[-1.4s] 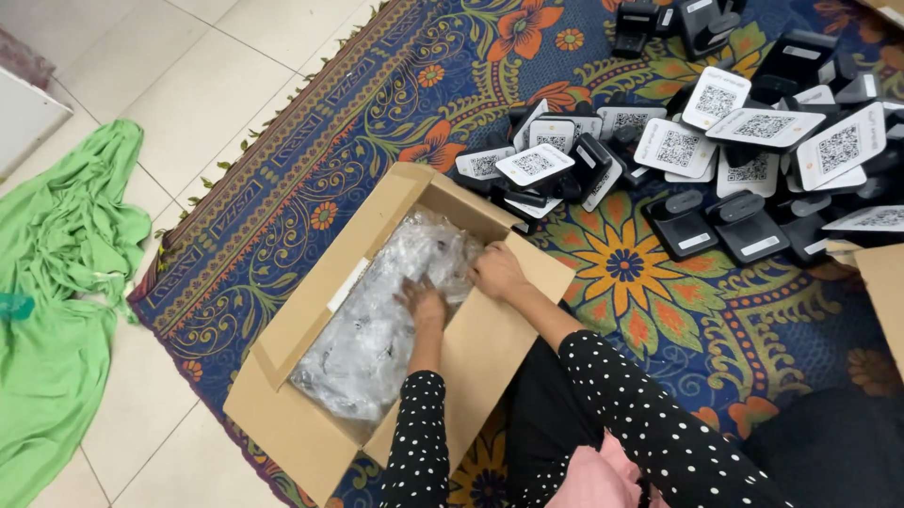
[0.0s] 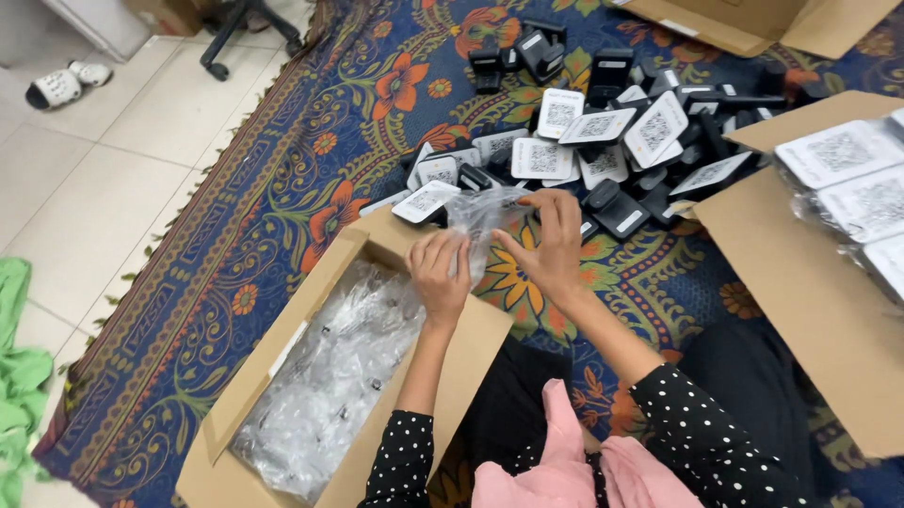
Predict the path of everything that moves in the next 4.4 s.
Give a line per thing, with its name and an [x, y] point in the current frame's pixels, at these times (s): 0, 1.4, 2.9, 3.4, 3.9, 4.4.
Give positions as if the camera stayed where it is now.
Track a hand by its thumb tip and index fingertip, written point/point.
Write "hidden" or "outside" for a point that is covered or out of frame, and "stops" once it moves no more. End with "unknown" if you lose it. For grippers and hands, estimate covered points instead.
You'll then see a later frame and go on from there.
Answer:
clear plastic bag: [483, 219] [608, 228] [645, 263] [602, 254] [568, 239] [602, 240]
left hand: [464, 242]/[460, 238] [533, 215]/[540, 225] [559, 194]/[560, 203] [518, 189]/[519, 191] [484, 187]/[482, 193] [641, 250]/[612, 214]
right hand: [495, 231]/[526, 201] [689, 194]/[684, 206] [621, 246]/[587, 250] [677, 222]/[602, 205] [679, 223]/[652, 193] [659, 224]/[634, 206]

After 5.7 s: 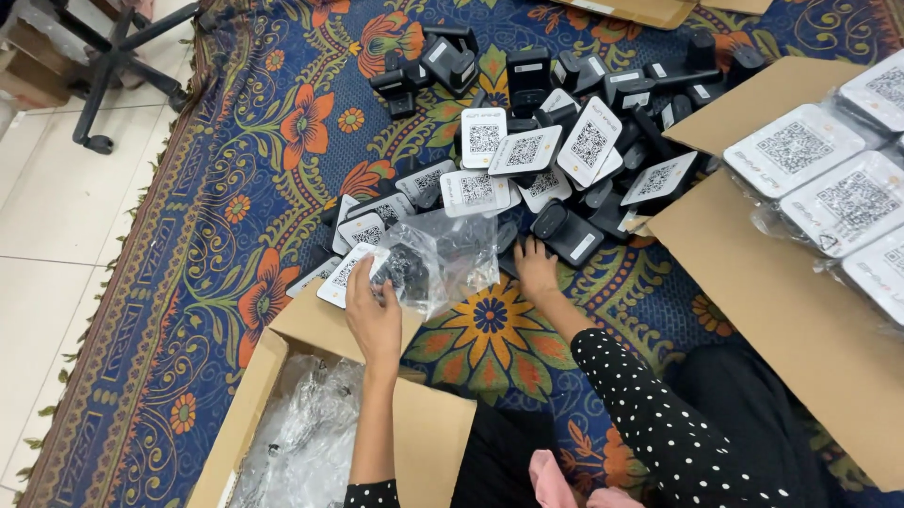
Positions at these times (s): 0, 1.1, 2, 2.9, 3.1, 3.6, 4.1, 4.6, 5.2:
clear plastic bag: [441, 261] [523, 321] [539, 325] [532, 354] [548, 355] [556, 322] [544, 307] [647, 194] outside
black stand with white QR code face: [514, 251] [602, 309] [573, 333] [532, 362] [551, 361] [554, 328] [544, 307] [644, 195] outside
left hand: [387, 283]/[371, 256] [488, 306]/[497, 275] [539, 338]/[565, 298] [521, 335]/[517, 317] [522, 335]/[526, 317] [540, 328]/[536, 287] [538, 296]/[526, 280] [606, 218]/[617, 212] outside
right hand: [513, 284]/[517, 240] [622, 324]/[624, 312] [592, 318]/[581, 313] [534, 367]/[534, 320] [543, 332]/[532, 323] [552, 283]/[550, 271] [571, 289]/[560, 283] [711, 242]/[729, 233] outside

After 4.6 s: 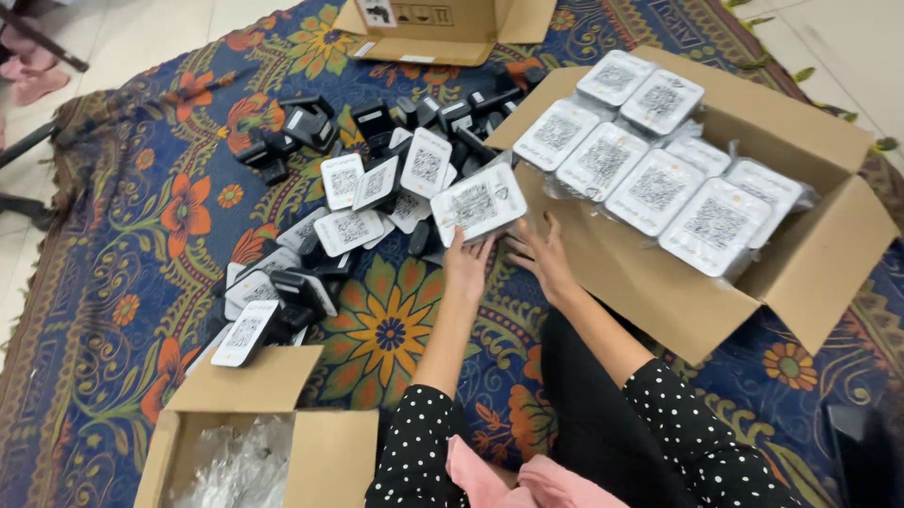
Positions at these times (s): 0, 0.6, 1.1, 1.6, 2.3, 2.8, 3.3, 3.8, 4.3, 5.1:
clear plastic bag: [480, 202] [738, 101] [706, 118] [713, 113] stops
black stand with white QR code face: [479, 203] [738, 101] [706, 118] [713, 113] stops
clear plastic bag: hidden hidden hidden hidden hidden hidden hidden [260, 352] [431, 301] [385, 196]
left hand: [456, 229]/[467, 222] [719, 153]/[712, 114] [702, 160]/[702, 132] [478, 195]/[465, 165] [303, 447]/[262, 452] [311, 442]/[296, 439] [267, 468]/[268, 462] [301, 379]/[293, 366] [444, 326]/[435, 308] [328, 191]/[322, 165]
right hand: [525, 226]/[546, 215] [744, 110]/[769, 96] [713, 119]/[739, 130] [575, 151]/[590, 109] [302, 460]/[316, 446] [300, 463]/[312, 447] [262, 483]/[282, 470] [342, 323]/[337, 314] [442, 291]/[445, 286] [422, 160]/[413, 135]

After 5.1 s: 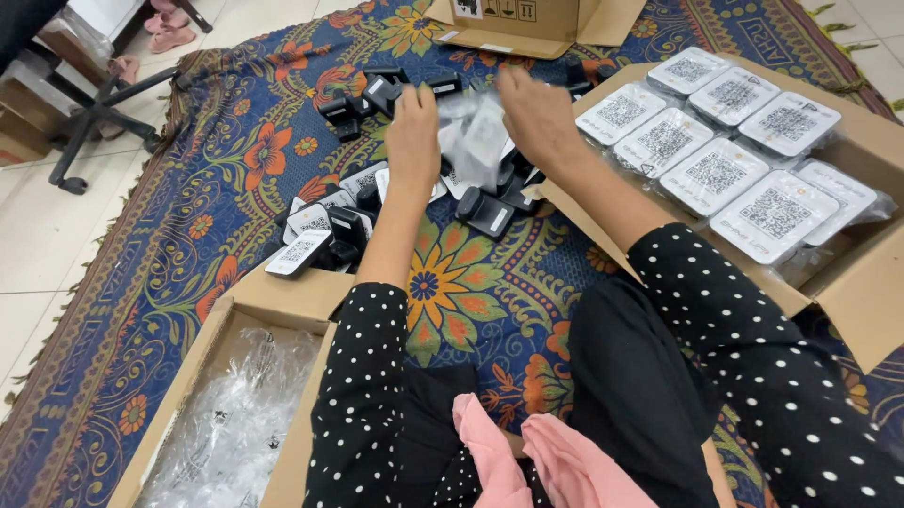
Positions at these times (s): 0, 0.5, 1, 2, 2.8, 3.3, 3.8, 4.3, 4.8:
clear plastic bag: [472, 138] [474, 213] [466, 225] [428, 223] [449, 250] [478, 257] [458, 235] [491, 225] [469, 257]
black stand with white QR code face: [484, 212] [484, 212] [484, 212] [495, 261] [495, 194] [490, 208] [485, 239] [491, 223] [463, 259]
left hand: [425, 127]/[426, 102] [437, 220]/[447, 218] [425, 238]/[449, 213] [403, 245]/[400, 203] [422, 227]/[437, 211] [438, 228]/[448, 201] [439, 241]/[455, 211] [501, 296]/[524, 254] [470, 275]/[490, 247]
right hand: [511, 110]/[509, 85] [515, 207]/[502, 200] [491, 190]/[494, 182] [504, 286]/[512, 253] [527, 200]/[513, 205] [522, 212]/[504, 211] [506, 236]/[504, 236] [511, 230]/[502, 232] [487, 261]/[487, 257]

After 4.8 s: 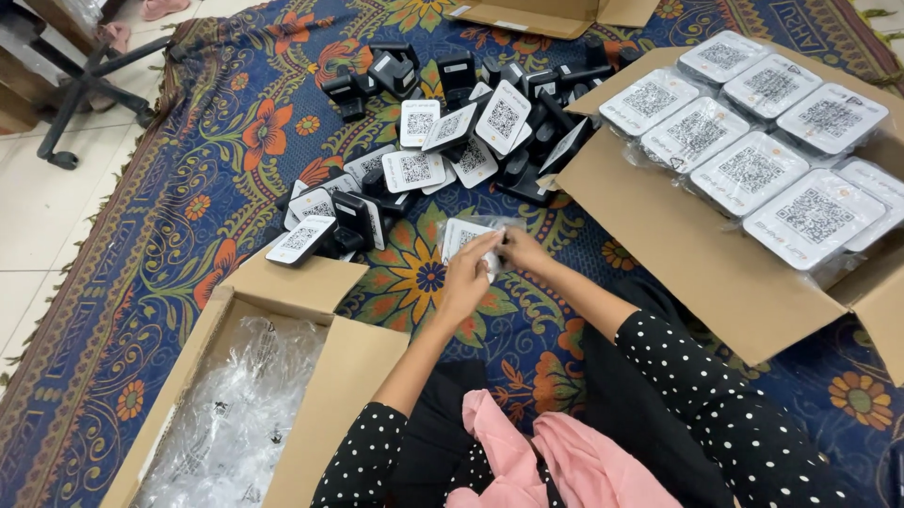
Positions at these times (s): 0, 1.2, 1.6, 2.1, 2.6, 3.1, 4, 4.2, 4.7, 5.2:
clear plastic bag: [477, 243] [489, 263] [481, 288] [482, 289] [490, 282] [487, 289] [489, 299] [490, 296] [493, 258] [729, 122]
black stand with white QR code face: [470, 244] [478, 270] [481, 295] [481, 302] [490, 294] [489, 301] [490, 303] [490, 300] [493, 258] [729, 122]
left hand: [479, 264]/[501, 234] [447, 240]/[423, 236] [472, 276]/[460, 264] [475, 290]/[458, 250] [462, 249]/[455, 234] [471, 265]/[470, 264] [476, 276]/[487, 280] [464, 273]/[483, 275] [470, 239]/[479, 244] [739, 153]/[734, 148]
right hand: [495, 247]/[494, 243] [492, 246]/[491, 242] [478, 262]/[475, 253] [516, 288]/[487, 263] [511, 195]/[512, 183] [496, 256]/[491, 239] [492, 274]/[495, 271] [497, 270]/[497, 269] [514, 238]/[511, 235] [775, 130]/[786, 119]

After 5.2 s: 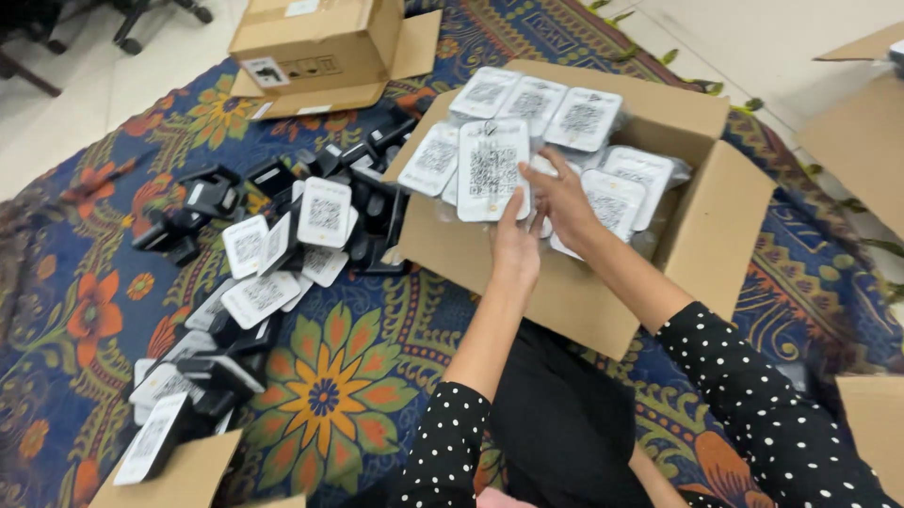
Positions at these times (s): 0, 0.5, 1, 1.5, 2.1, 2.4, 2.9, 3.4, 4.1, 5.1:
clear plastic bag: [493, 169] [672, 94] [651, 110] hidden hidden hidden hidden hidden [556, 200] [556, 200]
black stand with white QR code face: [493, 169] [672, 94] [651, 110] hidden hidden hidden hidden hidden [556, 200] [556, 200]
clear plastic bag: hidden hidden hidden hidden hidden hidden outside [234, 417] [320, 361] [272, 349]
left hand: [513, 191]/[512, 184] [632, 163]/[610, 136] [631, 176]/[622, 148] [247, 379]/[216, 366] outside outside outside [180, 400]/[197, 385] [262, 362]/[269, 355] [221, 395]/[237, 386]
right hand: [523, 170]/[534, 150] [662, 117]/[666, 103] [669, 124]/[686, 107] [348, 290]/[330, 267] outside outside outside [302, 345]/[297, 333] [318, 309]/[333, 305] [327, 310]/[285, 333]

